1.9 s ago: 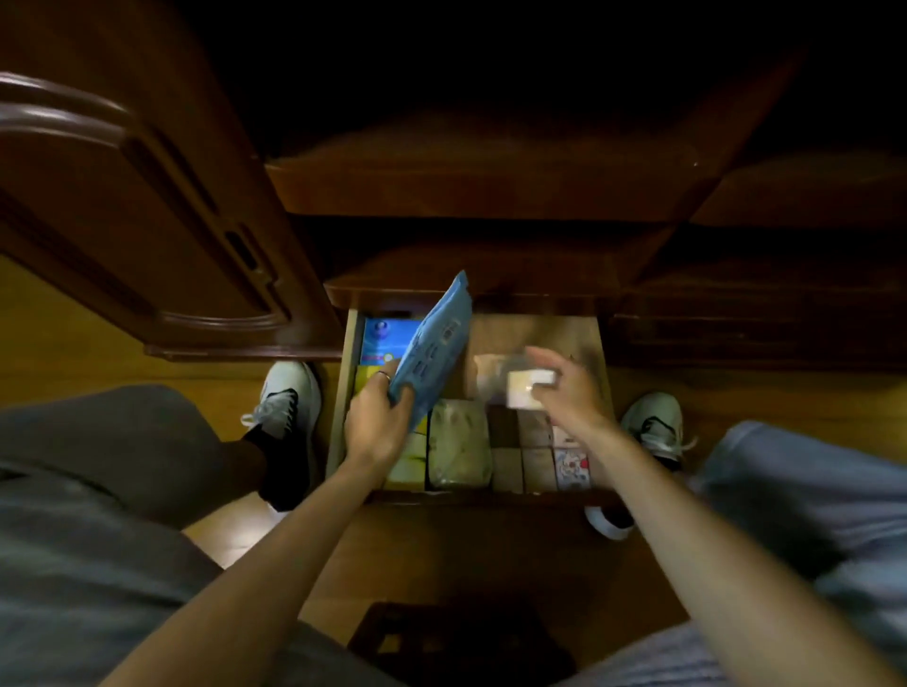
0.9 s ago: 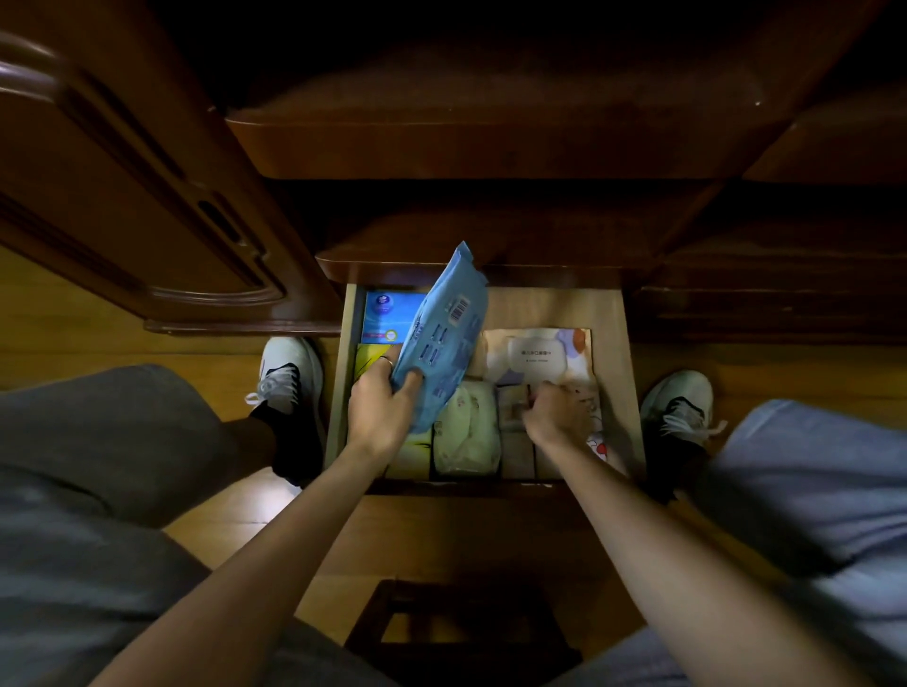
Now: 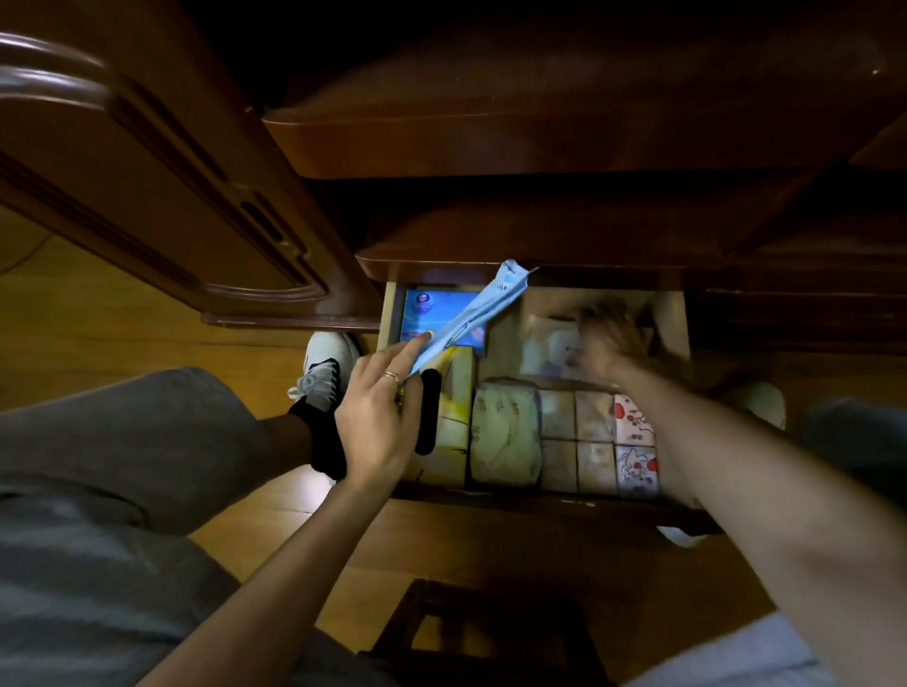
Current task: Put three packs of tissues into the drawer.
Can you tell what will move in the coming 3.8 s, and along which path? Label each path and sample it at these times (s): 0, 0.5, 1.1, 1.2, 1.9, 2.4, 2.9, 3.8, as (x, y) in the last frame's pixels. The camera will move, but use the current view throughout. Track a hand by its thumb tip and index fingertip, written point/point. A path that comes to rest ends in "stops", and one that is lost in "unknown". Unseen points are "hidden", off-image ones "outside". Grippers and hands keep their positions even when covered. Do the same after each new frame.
light blue wet wipes pack: (465, 320) (555, 358) (565, 353) (567, 353) (555, 350) (513, 349) stops
cream patterned wet wipes pack: (574, 348) (754, 333) (760, 370) (747, 368) (666, 361) (571, 335) (581, 350) (581, 349)
left hand: (409, 371)/(421, 331) (512, 378)/(534, 355) (553, 387)/(576, 358) (570, 369)/(581, 346) (595, 371)/(598, 334) (539, 342)/(542, 341) (539, 345)/(522, 309) (545, 244)/(560, 230)
right hand: (569, 354)/(576, 317) (719, 315)/(741, 291) (716, 360)/(731, 337) (704, 359)/(720, 335) (645, 343)/(643, 309) (622, 362)/(630, 318) (621, 351)/(622, 317) (642, 275)/(608, 233)

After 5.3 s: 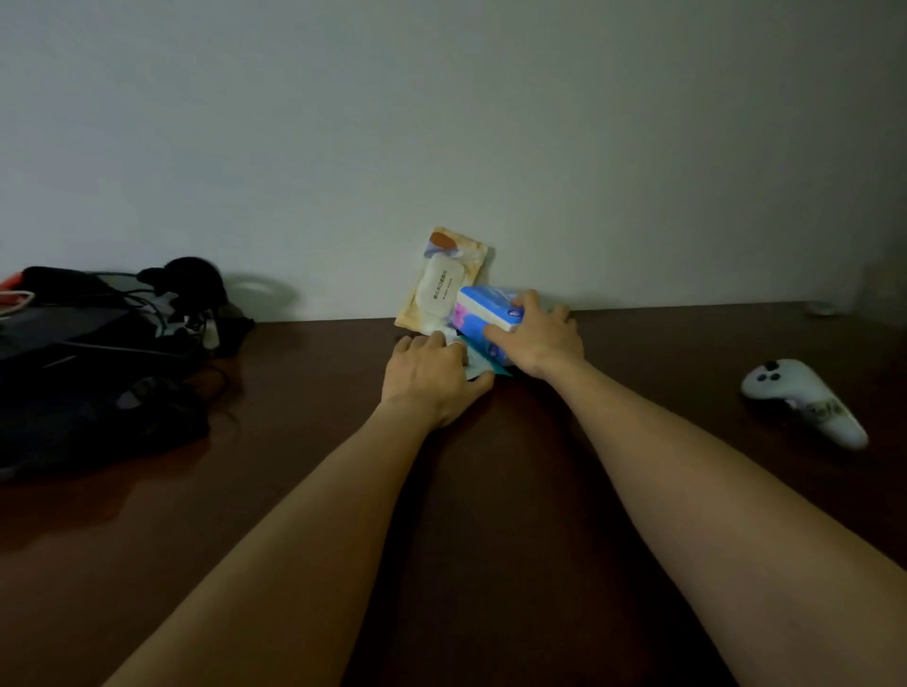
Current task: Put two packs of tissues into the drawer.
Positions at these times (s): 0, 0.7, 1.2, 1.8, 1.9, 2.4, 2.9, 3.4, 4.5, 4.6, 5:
blue soft tissue pack: (496, 320) (551, 534) outside outside outside outside outside outside outside outside outside
small white and teal wipes pack: (475, 360) outside outside outside outside outside outside outside outside outside outside
left hand: (491, 370)/(460, 358) outside/(399, 615) outside outside outside outside outside outside outside outside outside
right hand: (486, 327)/(519, 304) (533, 581)/(602, 483) outside outside outside outside outside outside outside outside outside

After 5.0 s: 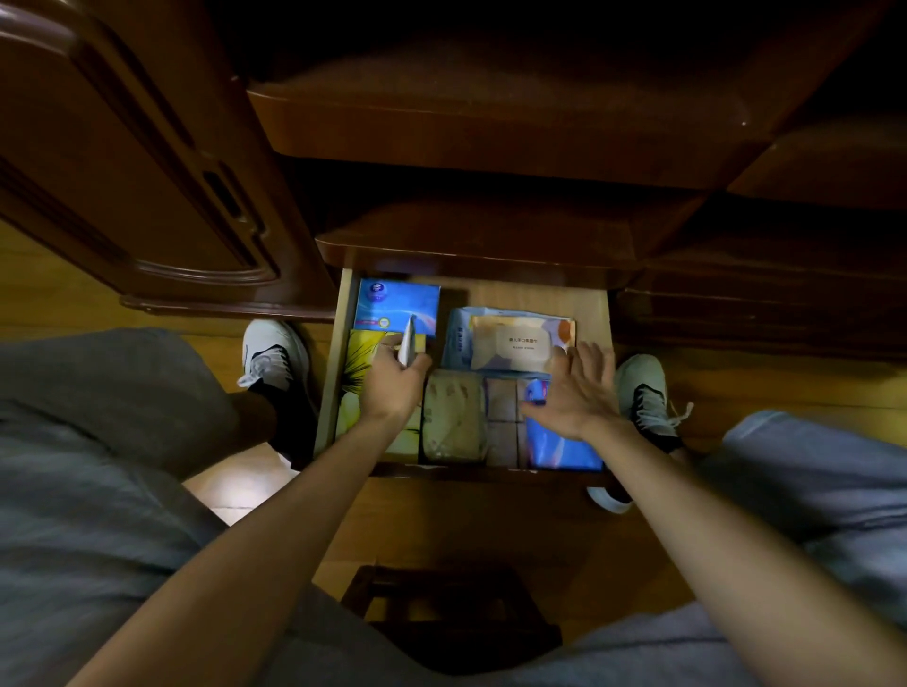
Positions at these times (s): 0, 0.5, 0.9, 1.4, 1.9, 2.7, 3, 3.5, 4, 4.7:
blue soft tissue pack: (397, 306) (394, 304) (427, 299) (539, 332) (524, 358) (503, 393) (501, 396) (508, 377) (555, 377) (508, 391)
small white and teal wipes pack: (407, 343) (350, 335) (370, 336) (482, 433) (474, 438) (471, 381) (470, 385) (453, 357) (483, 382) (466, 360)
pale green tissue pack: (455, 416) (455, 416) (455, 416) (455, 416) (455, 416) (455, 416) (455, 416) (455, 416) (455, 420) (434, 407)
left hand: (426, 349)/(413, 347) (369, 338)/(347, 328) (385, 347)/(368, 323) (483, 451)/(494, 403) (451, 438)/(468, 412) (492, 396)/(481, 385) (486, 405)/(477, 388) (465, 367)/(454, 353) (463, 390)/(470, 362) (447, 350)/(452, 349)
right hand: (515, 403)/(557, 350) (431, 338)/(412, 279) (435, 327)/(470, 276) (539, 349)/(587, 329) (531, 364)/(570, 363) (472, 449)/(533, 407) (501, 448)/(517, 346) (505, 428)/(512, 321) (542, 433)/(560, 328) (504, 447)/(502, 340)

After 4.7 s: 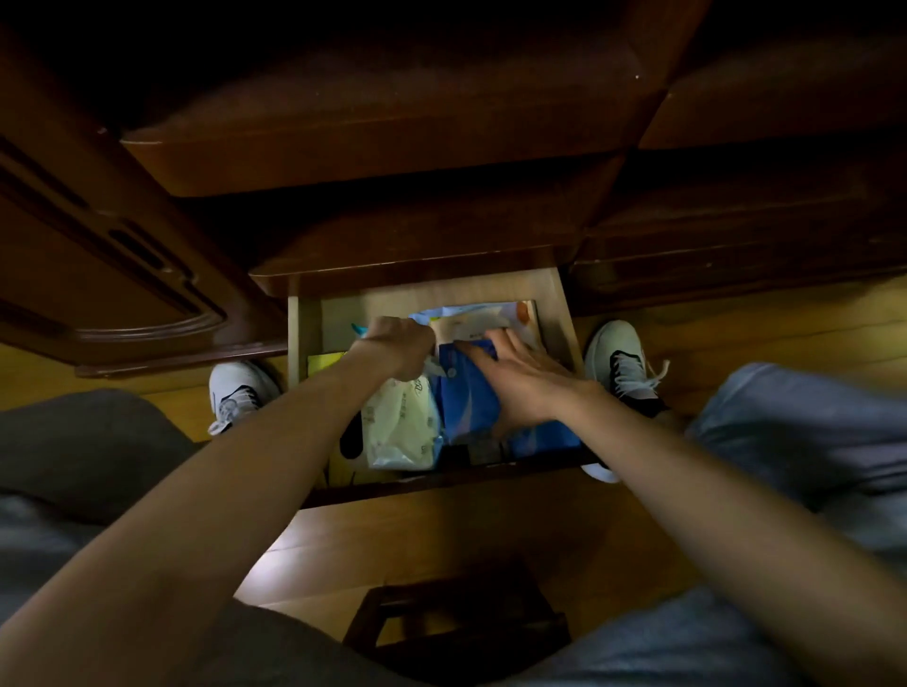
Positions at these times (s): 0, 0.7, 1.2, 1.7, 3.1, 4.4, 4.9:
blue soft tissue pack: (468, 390) (485, 357) (470, 413) (421, 426) (429, 430) stops
blue soft tissue pack: (544, 432) (544, 432) (544, 432) (544, 432) (510, 388) (347, 322) (341, 321)
small white and teal wipes pack: (428, 365) (368, 297) (319, 307) (287, 315) (282, 325) (122, 383) (237, 324)
pale green tissue pack: (401, 419) (380, 374) (352, 383) (327, 392) (337, 389) (226, 388) (320, 365)
left hand: (406, 359)/(411, 357) (371, 324)/(366, 316) (328, 339)/(318, 333) (301, 349)/(290, 337) (303, 353)/(291, 353) (165, 386)/(154, 382) (274, 346)/(265, 348)
right hand: (476, 446)/(457, 339) (488, 410)/(494, 302) (490, 463)/(463, 368) (424, 468)/(413, 378) (488, 373)/(497, 346) (367, 312)/(394, 304) (349, 285)/(360, 308)

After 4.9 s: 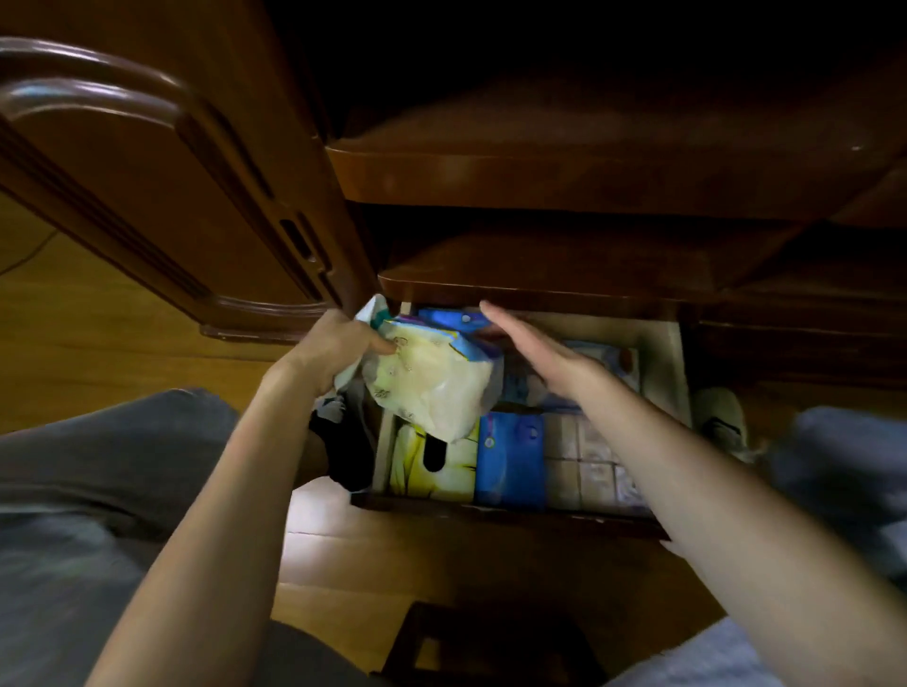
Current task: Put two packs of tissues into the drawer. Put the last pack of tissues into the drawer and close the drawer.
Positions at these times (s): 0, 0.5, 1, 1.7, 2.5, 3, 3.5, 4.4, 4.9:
small white and teal wipes pack: (366, 323) (492, 380) (513, 372) (585, 415) (566, 377) (580, 387) (615, 396) stops
pale green tissue pack: (432, 377) (619, 471) (597, 474) (610, 477) stops
left hand: (393, 350)/(385, 349) (511, 402)/(510, 389) (523, 395)/(526, 368) (593, 466)/(581, 374) (500, 419)/(492, 383) (551, 332)/(550, 307) outside outside outside
right hand: (475, 305)/(472, 326) (621, 446)/(595, 437) (603, 463)/(591, 420) (599, 401)/(598, 394) (590, 375)/(610, 340) (597, 388)/(592, 348) outside outside unknown

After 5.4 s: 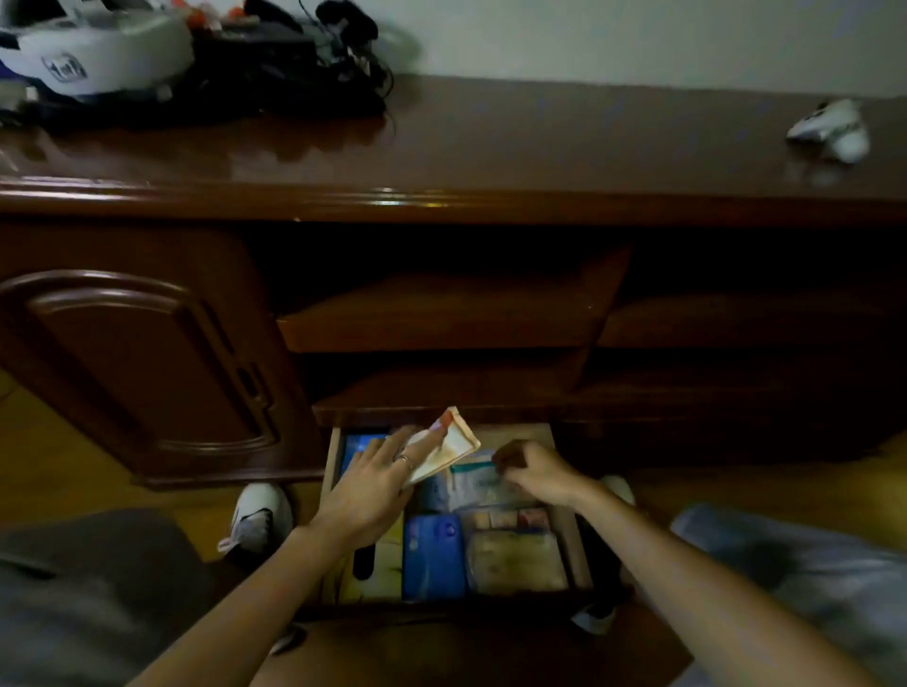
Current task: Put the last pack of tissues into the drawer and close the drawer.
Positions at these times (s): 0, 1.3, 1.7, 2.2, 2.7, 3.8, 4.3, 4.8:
small white and teal wipes pack: (485, 482) (498, 474) (562, 476) (475, 469) (471, 473) (465, 475) (476, 479) (476, 479)
cream patterned wet wipes pack: (439, 446) (464, 450) (510, 450) hidden hidden hidden (520, 480) (520, 480)
wooden drawer: (451, 517) (451, 517) (451, 517) (451, 517) (451, 517) (451, 517) (447, 515) (442, 463)
left hand: (413, 478)/(437, 421) (450, 480)/(443, 437) (506, 496)/(495, 435) (454, 482)/(441, 442) (418, 500)/(414, 466) (401, 529)/(386, 486) (392, 610)/(390, 593) (397, 527)/(390, 510)
right hand: (501, 474)/(497, 465) (523, 461)/(514, 436) (589, 496)/(588, 467) (503, 483)/(485, 448) (486, 505)/(488, 453) (465, 494)/(468, 446) (508, 608)/(503, 583) (493, 524)/(492, 508)

